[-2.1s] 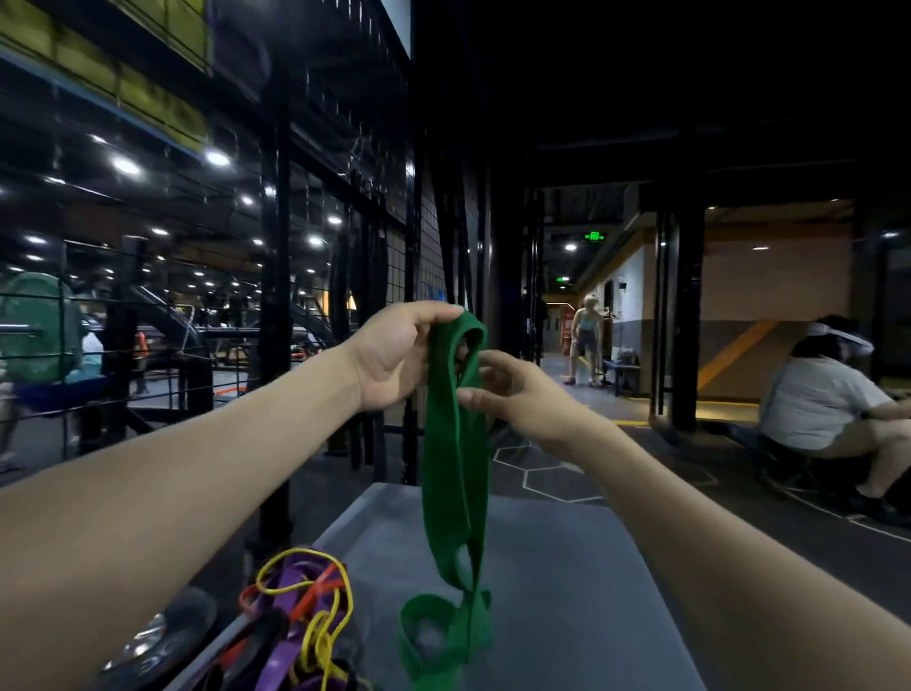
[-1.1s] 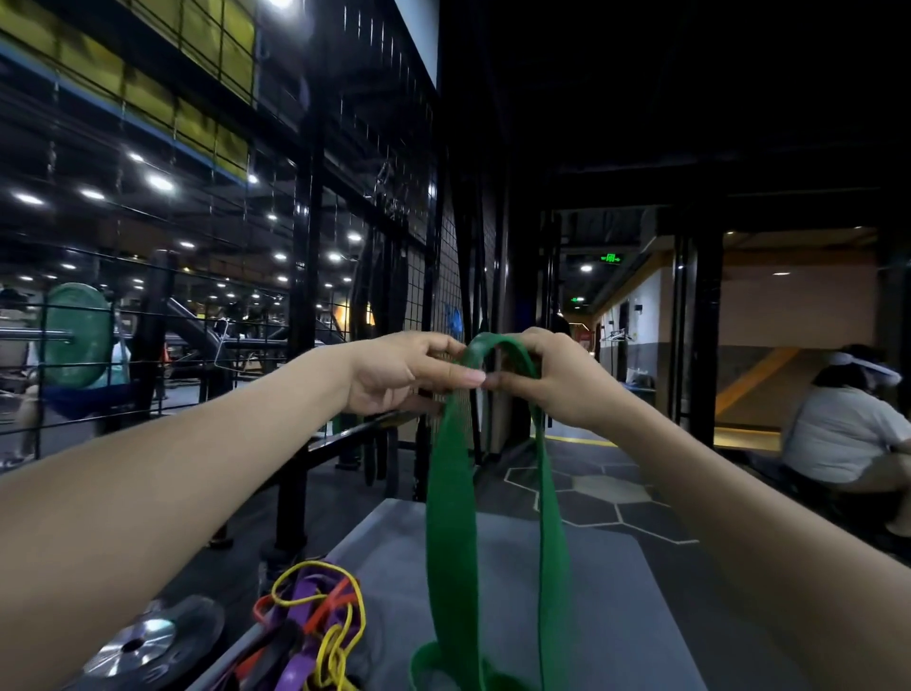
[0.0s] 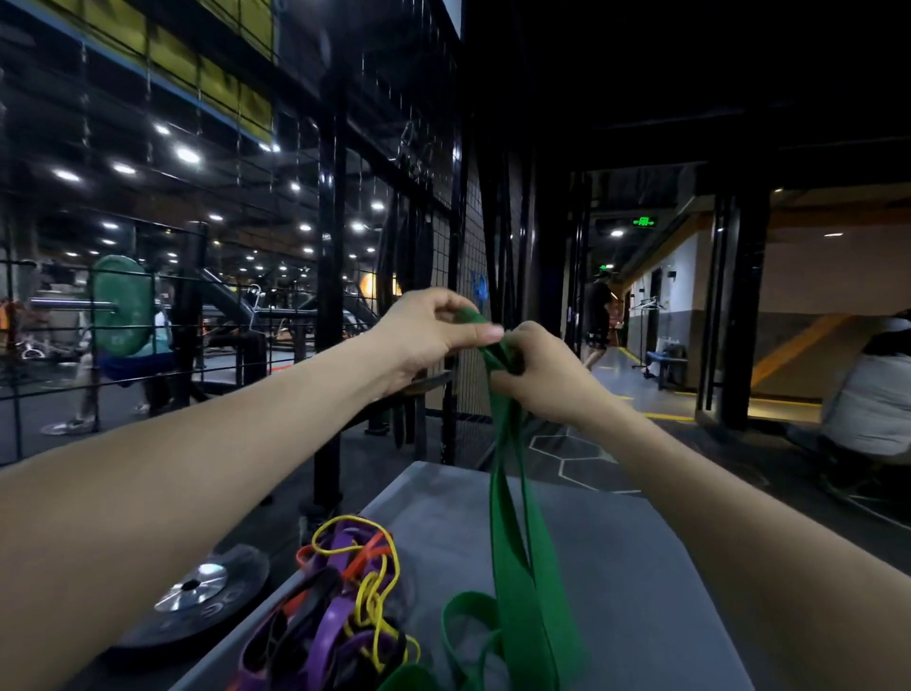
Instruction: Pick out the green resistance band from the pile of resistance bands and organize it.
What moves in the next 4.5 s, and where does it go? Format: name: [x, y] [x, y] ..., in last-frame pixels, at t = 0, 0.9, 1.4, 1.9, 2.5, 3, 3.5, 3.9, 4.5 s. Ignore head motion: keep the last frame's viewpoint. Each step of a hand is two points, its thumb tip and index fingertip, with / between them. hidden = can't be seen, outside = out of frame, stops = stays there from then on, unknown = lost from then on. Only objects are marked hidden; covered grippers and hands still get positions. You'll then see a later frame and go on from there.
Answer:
green resistance band: [515, 534] [380, 440] [450, 452] [534, 572] [501, 548] [546, 565] [500, 588] [452, 560] [550, 472]
left hand: [502, 334]/[485, 315] [364, 197]/[357, 201] [286, 252]/[270, 261] [314, 431]/[303, 440] [461, 388]/[461, 384] [376, 397]/[373, 400] [496, 546]/[489, 476] [485, 410]/[496, 398] [487, 422]/[490, 403]
right hand: [484, 376]/[495, 369] [375, 494]/[365, 479] [461, 489]/[460, 480] [486, 423]/[490, 427] [492, 503]/[482, 473] [536, 457]/[522, 459] [530, 426]/[512, 425] [517, 459]/[503, 435] [514, 338]/[510, 340]

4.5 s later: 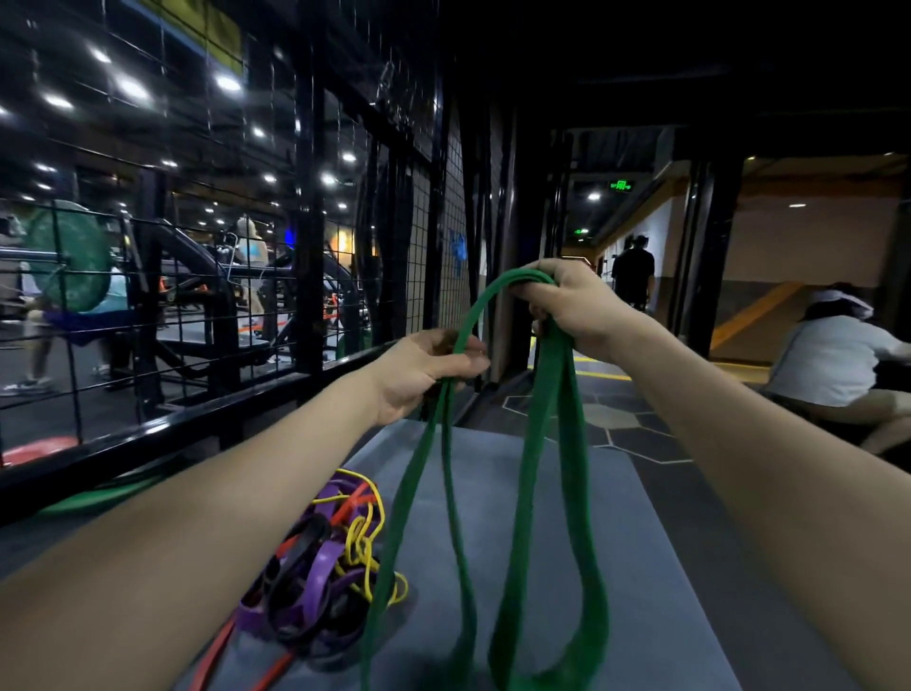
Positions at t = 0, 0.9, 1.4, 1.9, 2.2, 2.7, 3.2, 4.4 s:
green resistance band: [541, 413] [574, 410] [509, 467] [437, 435] [502, 429] [508, 469] [497, 474] [501, 447]
left hand: [483, 367]/[486, 350] [477, 335]/[491, 332] [527, 328]/[530, 318] [474, 355]/[502, 325] [557, 379]/[560, 344] [551, 403]/[552, 384] [545, 417]/[549, 384] [450, 440]/[469, 423]
right hand: [510, 286]/[506, 288] [518, 299]/[520, 305] [534, 285]/[525, 294] [537, 292]/[531, 299] [532, 281]/[516, 282] [552, 306]/[526, 270] [586, 283]/[570, 280] [633, 471]/[625, 452]

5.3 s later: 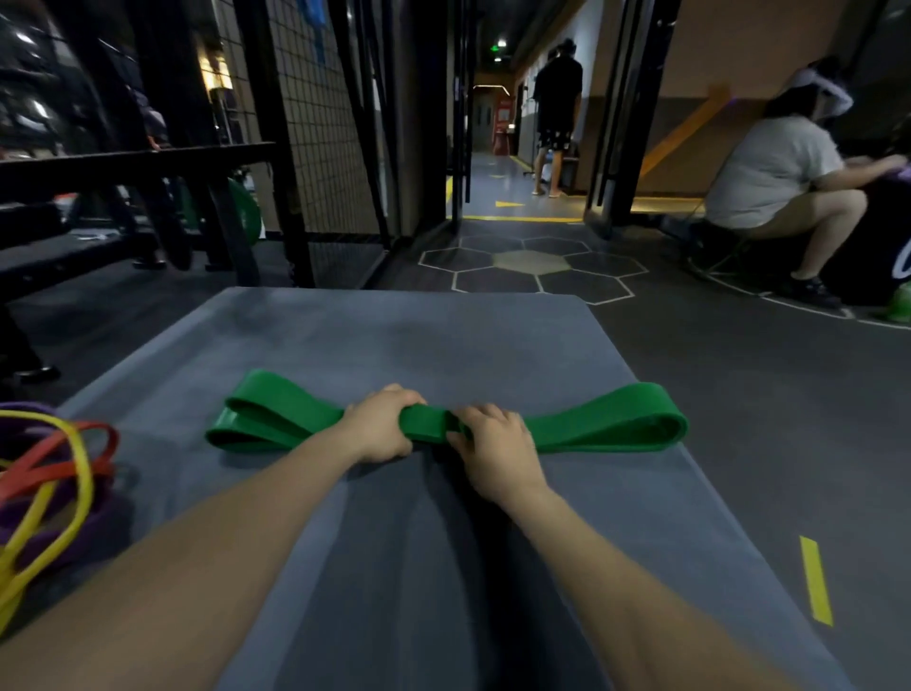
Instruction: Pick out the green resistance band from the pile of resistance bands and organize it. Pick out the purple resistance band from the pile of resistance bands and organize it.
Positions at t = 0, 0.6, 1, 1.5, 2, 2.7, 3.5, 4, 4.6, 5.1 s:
green resistance band: [438, 423] [415, 436] [407, 431] [410, 429] [417, 434] [413, 437] [291, 581] stops
purple resistance band: [36, 477] [36, 477] [36, 477] [36, 477] [36, 477] [36, 477] [36, 477] [36, 477] [36, 477] outside
left hand: [406, 449]/[426, 411] [286, 460]/[311, 371] [264, 430]/[292, 370] [252, 412]/[269, 373] [309, 436]/[332, 364] [316, 447]/[338, 409] outside outside outside outside
right hand: [455, 431]/[455, 408] [449, 440]/[453, 418] [451, 441]/[456, 418] [447, 440]/[452, 419] [447, 442]/[455, 417] [451, 445]/[460, 433] outside/[34, 596] outside outside outside

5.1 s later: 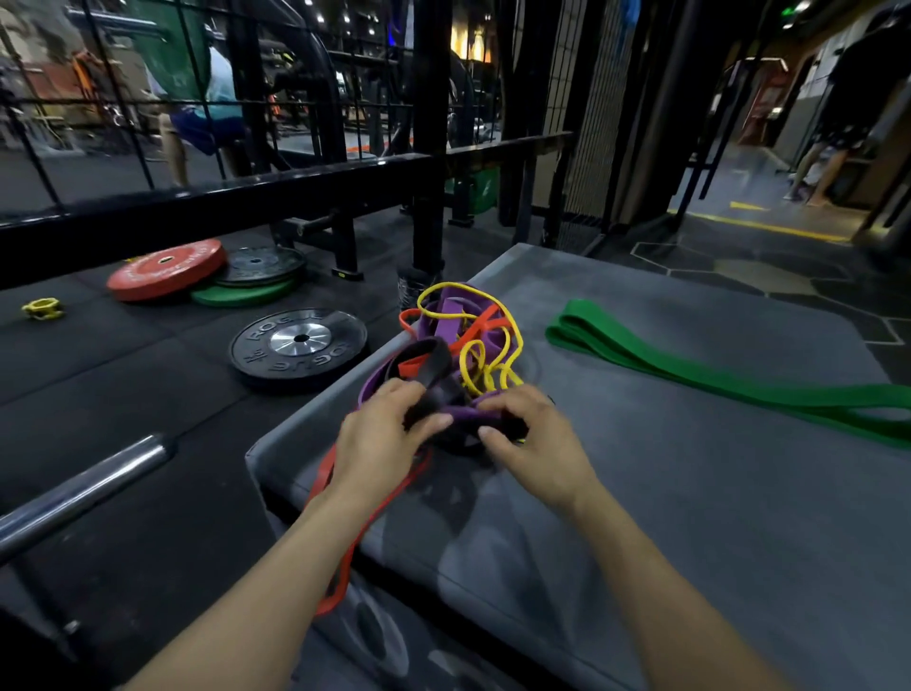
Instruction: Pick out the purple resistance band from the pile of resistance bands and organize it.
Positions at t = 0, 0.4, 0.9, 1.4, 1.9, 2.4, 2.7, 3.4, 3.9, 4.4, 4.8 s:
purple resistance band: [467, 416] [451, 395] [483, 376] [502, 414] [484, 340] [504, 277] [504, 233] [411, 275] [403, 325] [387, 349] [461, 385]
black resistance band: [431, 385] [412, 374] [421, 384] [418, 388] [450, 403] [459, 413] [469, 417] [452, 424] [454, 407] [446, 399] [399, 323]
left hand: [449, 409]/[431, 403] [423, 377]/[422, 389] [435, 387]/[439, 391] [386, 356]/[397, 364] [482, 264]/[464, 280] [500, 231]/[484, 197] [543, 252]/[492, 175] [427, 248]/[435, 223] [359, 314]/[379, 289] [364, 277]/[384, 256] [359, 323]/[384, 300]
right hand: [479, 428]/[472, 408] [474, 417]/[472, 413] [502, 383]/[532, 333] [599, 412]/[593, 396] [516, 214]/[526, 218] [570, 65]/[584, 58] [533, 71]/[519, 49] [450, 293]/[434, 278] [477, 312]/[489, 299] [503, 302]/[484, 306] [548, 259]/[541, 273]

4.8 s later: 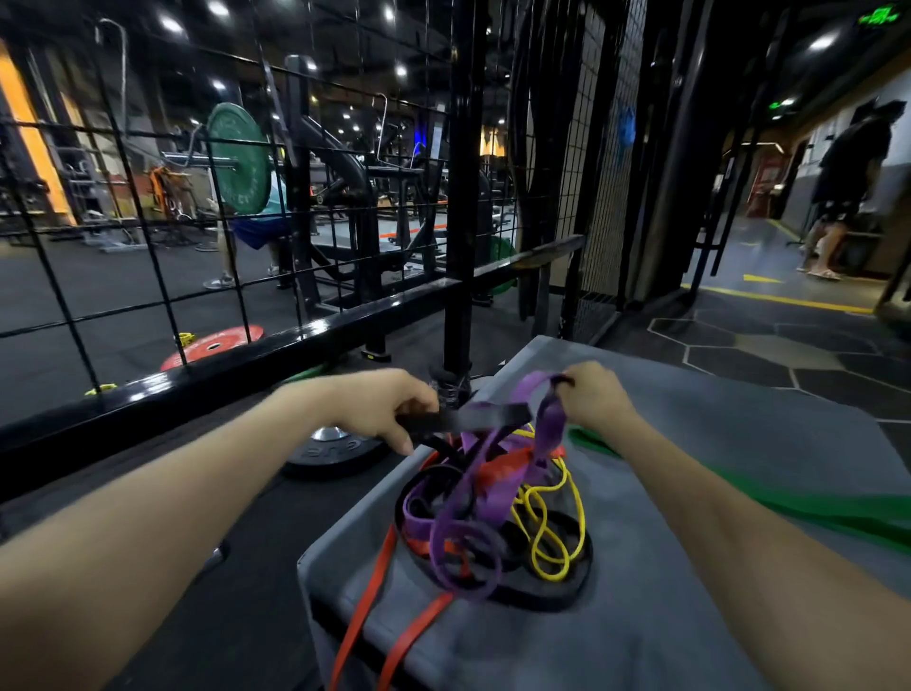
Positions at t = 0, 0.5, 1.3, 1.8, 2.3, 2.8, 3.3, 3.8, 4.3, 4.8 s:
purple resistance band: [491, 492] [522, 440] [537, 384] [553, 309] [608, 425] [558, 535] [610, 540] [567, 533] [593, 566] [545, 530]
black resistance band: [448, 470] [495, 552] [469, 525] [486, 519] [469, 502] [500, 537] [488, 509] [462, 450] [465, 490] [465, 532]
red resistance band: [413, 553] [413, 553] [413, 553] [462, 538] [447, 550] [398, 609] [523, 505] [468, 532] [449, 533] [446, 631]
left hand: [409, 454]/[430, 435] [515, 448]/[499, 433] [598, 223]/[602, 226] [542, 437]/[526, 376] [477, 397]/[474, 377] [473, 511]/[472, 514] [551, 615]/[502, 535] [486, 357]/[484, 378] [466, 405]/[466, 408] [451, 455]/[451, 463]
right hand: [567, 386]/[562, 397] [597, 343]/[596, 339] [512, 360]/[525, 351] [586, 221]/[587, 236] [625, 379]/[623, 379] [617, 495]/[613, 493] [663, 524]/[652, 513] [680, 514]/[663, 509] [744, 564]/[730, 549] [547, 501]/[548, 497]

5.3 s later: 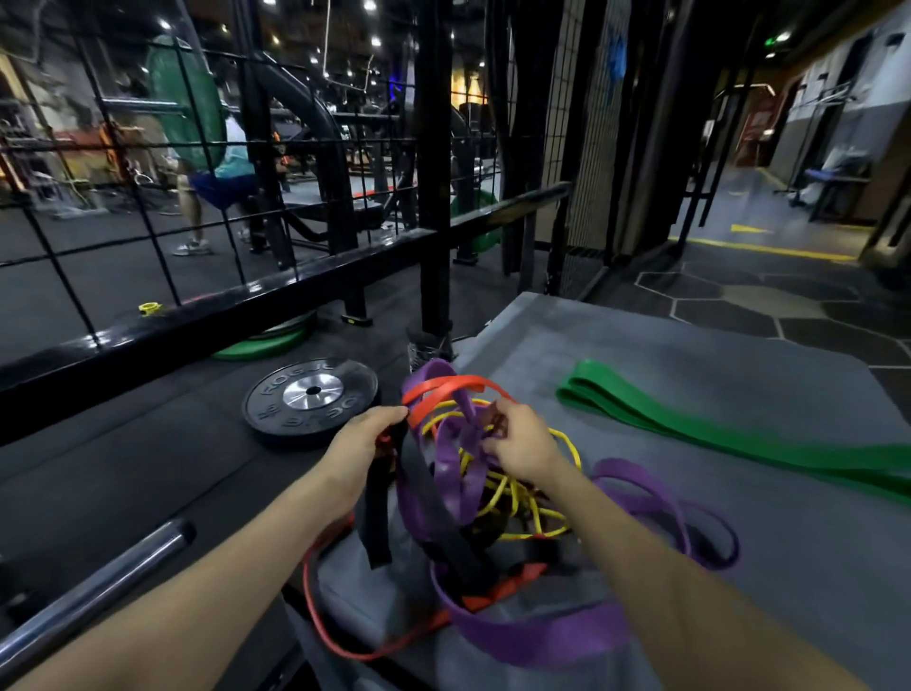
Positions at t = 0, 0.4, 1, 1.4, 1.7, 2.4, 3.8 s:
purple resistance band: [463, 484] [522, 403] [617, 510] [667, 504] [699, 485] [703, 507] [473, 473]
black resistance band: [420, 499] [435, 499] [457, 551] [482, 579] [460, 552] [460, 623] [460, 623]
red resistance band: [413, 570] [427, 593] [409, 621] [452, 591] [458, 439] [473, 560] [473, 560]
left hand: [411, 409]/[410, 423] [399, 366]/[410, 392] [438, 433]/[408, 449] [494, 469]/[473, 445] [425, 369]/[420, 377] [516, 458]/[507, 444] [414, 373]/[415, 326]
right hand: [485, 444]/[482, 433] [554, 357]/[546, 355] [595, 433]/[650, 453] [593, 376]/[599, 371] [760, 265]/[731, 272] [796, 333]/[766, 348] [498, 521]/[508, 523]

